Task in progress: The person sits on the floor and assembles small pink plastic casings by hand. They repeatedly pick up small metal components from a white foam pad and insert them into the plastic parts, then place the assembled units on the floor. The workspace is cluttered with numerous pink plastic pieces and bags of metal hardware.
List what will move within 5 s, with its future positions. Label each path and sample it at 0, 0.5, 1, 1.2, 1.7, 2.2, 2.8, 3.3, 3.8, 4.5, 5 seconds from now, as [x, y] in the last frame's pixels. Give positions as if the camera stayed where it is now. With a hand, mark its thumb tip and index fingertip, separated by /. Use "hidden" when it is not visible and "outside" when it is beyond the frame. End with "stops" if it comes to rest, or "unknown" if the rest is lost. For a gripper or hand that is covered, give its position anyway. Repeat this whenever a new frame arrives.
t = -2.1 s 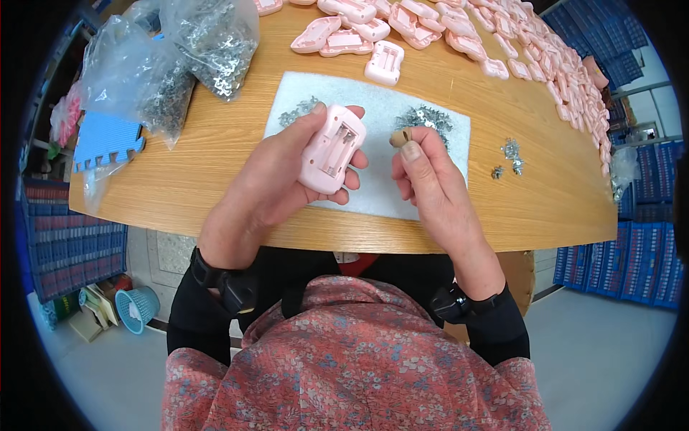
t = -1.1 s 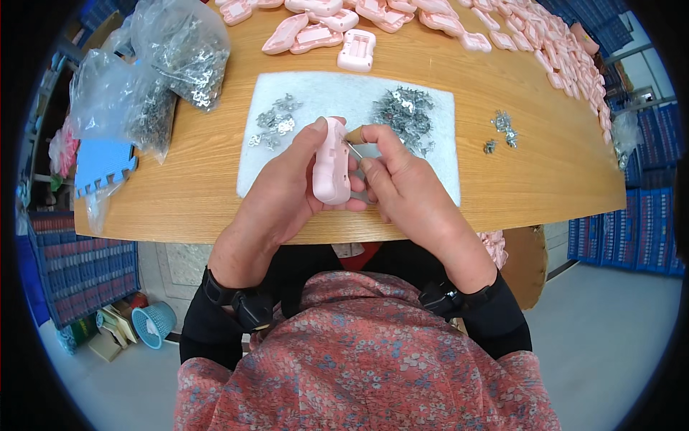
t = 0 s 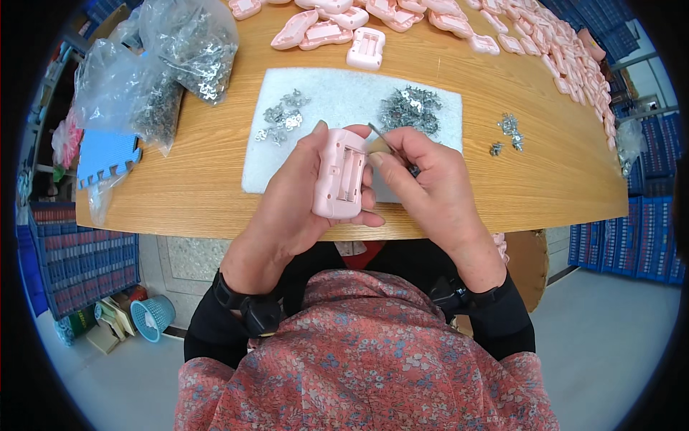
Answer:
pink plastic casing: [340, 173] [356, 181] [366, 193] [367, 199] [360, 203] [342, 204] [376, 225] [452, 261] [499, 273] hidden hidden
pink plastic casing: [366, 48] [366, 48] [366, 48] [366, 48] [366, 48] [366, 48] [366, 48] [366, 48] [366, 48] [367, 37] [385, 42]
thin metal hand tool: [392, 149] [380, 163] [426, 150] [422, 151] [429, 153] [412, 162] [444, 184] [502, 238] hidden hidden [511, 144]
left hand: [320, 125]/[371, 133] [339, 133]/[381, 143] [350, 149]/[371, 147] [367, 181]/[375, 156] [363, 177]/[379, 169] [350, 170]/[384, 186] [380, 191]/[426, 205] [457, 258]/[457, 239] [463, 224]/[462, 233] [380, 48]/[362, 27] [383, 53]/[379, 30]
right hand: [380, 160]/[381, 153] [378, 167]/[382, 155] [389, 162]/[387, 160] [387, 172]/[388, 165] [394, 170]/[389, 159] [378, 185]/[383, 180] [420, 211]/[405, 198] [479, 257]/[472, 244] [518, 278]/[512, 272] [546, 239]/[530, 242] [510, 157]/[512, 152]

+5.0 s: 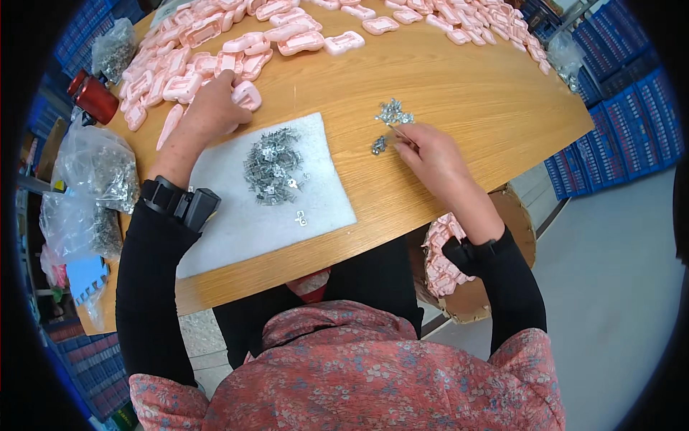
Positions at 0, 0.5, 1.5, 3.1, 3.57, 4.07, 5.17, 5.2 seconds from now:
pink plastic casing: [243, 98] [223, 143] [289, 245] [286, 234] [294, 213] [299, 218] [296, 242] [296, 241]
thin metal hand tool: [396, 131] [410, 132] [413, 138] [398, 143] [374, 192] [365, 193] hidden hidden
small metal battery contact: hidden hidden [399, 137] [368, 155] [329, 205] [326, 205] [326, 238] [325, 229]
left hand: [243, 110]/[234, 90] [226, 138]/[235, 106] [302, 241]/[308, 208] [304, 230]/[312, 202] [319, 211]/[318, 176] [317, 209]/[319, 181] [289, 221]/[316, 201] [283, 217]/[312, 197]
right hand: [399, 145]/[401, 138] [397, 142]/[399, 134] [399, 142]/[400, 127] [378, 161]/[385, 155] [348, 209]/[354, 198] [339, 212]/[340, 206] [332, 239]/[333, 231] [332, 231]/[332, 225]

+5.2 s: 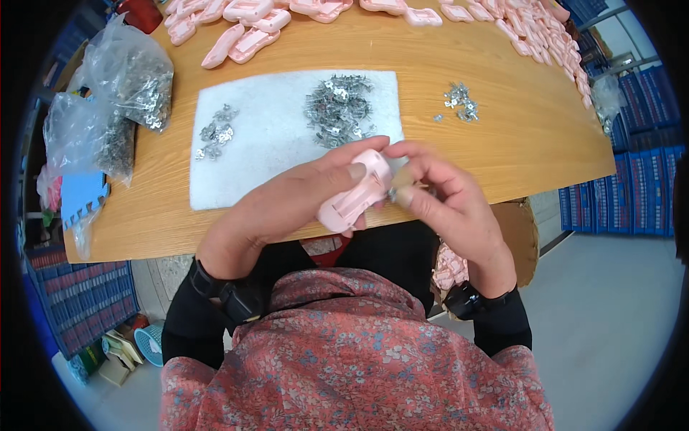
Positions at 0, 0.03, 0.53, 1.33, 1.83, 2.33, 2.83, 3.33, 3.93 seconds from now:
pink plastic casing: [354, 192] [354, 191] [348, 187] [353, 189] [359, 204] [338, 188] [313, 182] [316, 168] [346, 214]
thin metal hand tool: hidden hidden [400, 156] [381, 176] [421, 159] [428, 161] [392, 165] [350, 188] [418, 210]
small metal battery contact: [393, 194] [394, 184] [364, 162] hidden hidden hidden hidden hidden hidden
left hand: [361, 166]/[383, 156] [356, 160]/[380, 150] [333, 149]/[365, 147] [335, 153]/[365, 152] [350, 178]/[366, 157] [337, 164]/[365, 157] [317, 156]/[351, 148] [313, 146]/[344, 136] [310, 172]/[340, 157]
right hand: [401, 196]/[401, 189] [402, 188]/[401, 182] [375, 171]/[383, 169] [384, 182]/[376, 154] [385, 174]/[382, 159] [384, 170]/[382, 161] [355, 176]/[351, 164] [337, 215]/[341, 178] [384, 224]/[385, 212]

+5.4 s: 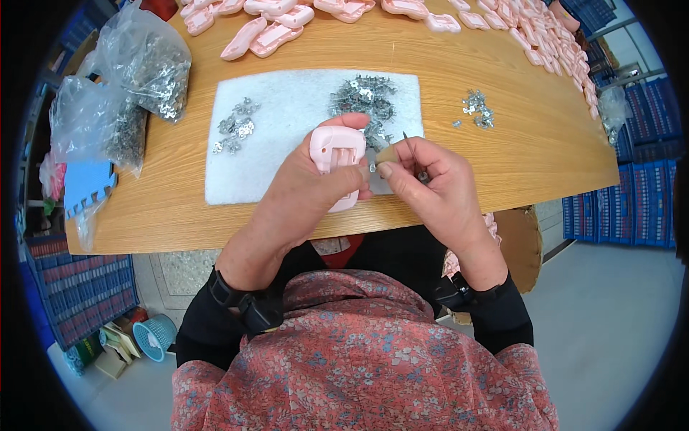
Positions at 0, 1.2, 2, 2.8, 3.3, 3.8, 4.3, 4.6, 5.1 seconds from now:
pink plastic casing: [337, 167] [352, 190] [365, 198] [331, 190] [335, 198] [310, 203] [244, 219] [229, 199] [248, 167]
thin metal hand tool: [413, 156] [410, 169] [413, 149] [412, 162] [412, 151] [416, 125] [258, 108] [274, 108] [310, 124]
small metal battery contact: hidden hidden hidden hidden hidden hidden [252, 130] [262, 129] [281, 151]
left hand: [369, 171]/[365, 124] [336, 139]/[375, 145] [349, 158]/[364, 147] [334, 152]/[374, 158] [341, 162]/[382, 163] [299, 167]/[327, 146] [233, 198]/[255, 161] [225, 185]/[242, 153] [263, 158]/[265, 122]
right hand: [385, 172]/[387, 167] [379, 167]/[379, 146] [381, 172]/[379, 162] [374, 173]/[378, 146] [372, 176]/[374, 165] [380, 141]/[377, 135] [264, 127]/[271, 114] [270, 129]/[284, 122] [290, 151]/[300, 143]

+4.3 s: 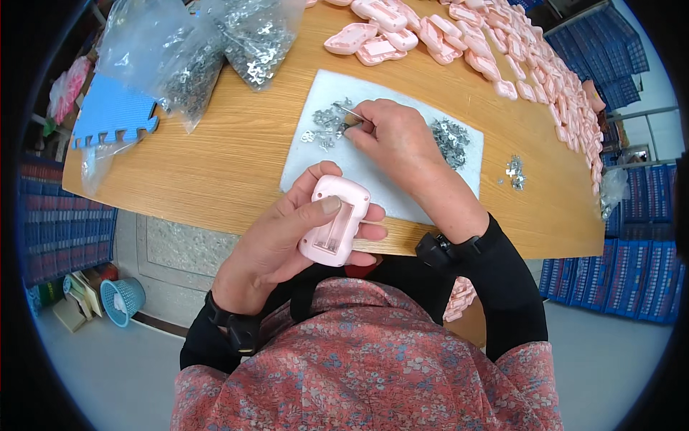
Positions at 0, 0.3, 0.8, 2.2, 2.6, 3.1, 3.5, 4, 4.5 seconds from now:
pink plastic casing: [334, 221] [313, 194] [347, 170] [390, 206] [395, 217] [373, 208] [375, 210] [395, 224] [425, 266]
thin metal hand tool: [353, 113] [377, 121] [427, 155] [446, 156] [447, 163] [436, 177] [449, 176] [475, 197] [487, 235]
small metal battery contact: [340, 131] [357, 136] [390, 168] hidden hidden hidden hidden hidden hidden
left hand: [341, 198]/[352, 166] [326, 181]/[333, 152] [380, 170]/[368, 132] [381, 171]/[388, 161] [393, 197]/[400, 177] [398, 187]/[413, 190] [383, 177]/[415, 196] [403, 190]/[437, 211] [442, 236]/[467, 252]
right hand: [355, 134]/[362, 123] [368, 140]/[380, 137] [403, 172]/[410, 167] [416, 174]/[410, 174] [419, 177]/[418, 179] [406, 194]/[406, 179] [418, 195]/[414, 189] [446, 213]/[436, 199] [461, 256]/[451, 242]

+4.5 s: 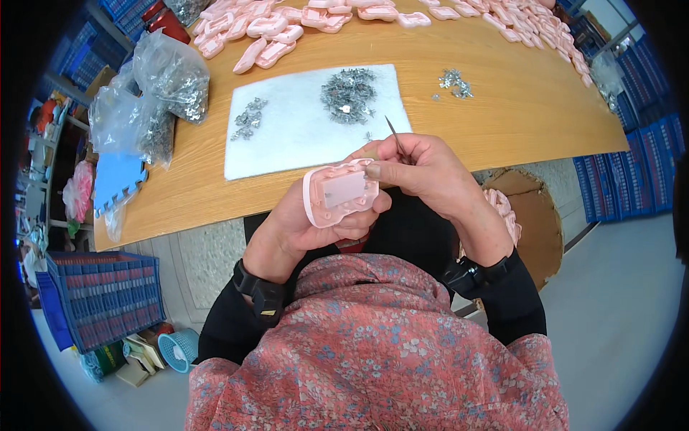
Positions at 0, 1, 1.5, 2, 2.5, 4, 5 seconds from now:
pink plastic casing: [341, 192] [361, 191] [414, 175] [424, 175] [517, 206] hidden hidden
pink plastic casing: [250, 55] [250, 55] [250, 55] [250, 55] [250, 55] [299, 155] [314, 137]
thin metal hand tool: [396, 139] [412, 165] [460, 162] [467, 172] hidden [471, 107] [369, 115]
small metal battery contact: hidden hidden hidden hidden hidden [452, 98] [338, 126]
left hand: [344, 158]/[383, 164] [372, 172]/[406, 195] [388, 153]/[404, 154] [409, 156]/[419, 159] [380, 109]/[384, 111] [303, 129]/[327, 127] [332, 124]/[337, 106]
right hand: [370, 168]/[365, 162] [394, 196]/[378, 185] [442, 181]/[436, 186] [445, 190]/[440, 186] [526, 220]/[522, 221] [450, 110]/[452, 104] [346, 128]/[355, 120]

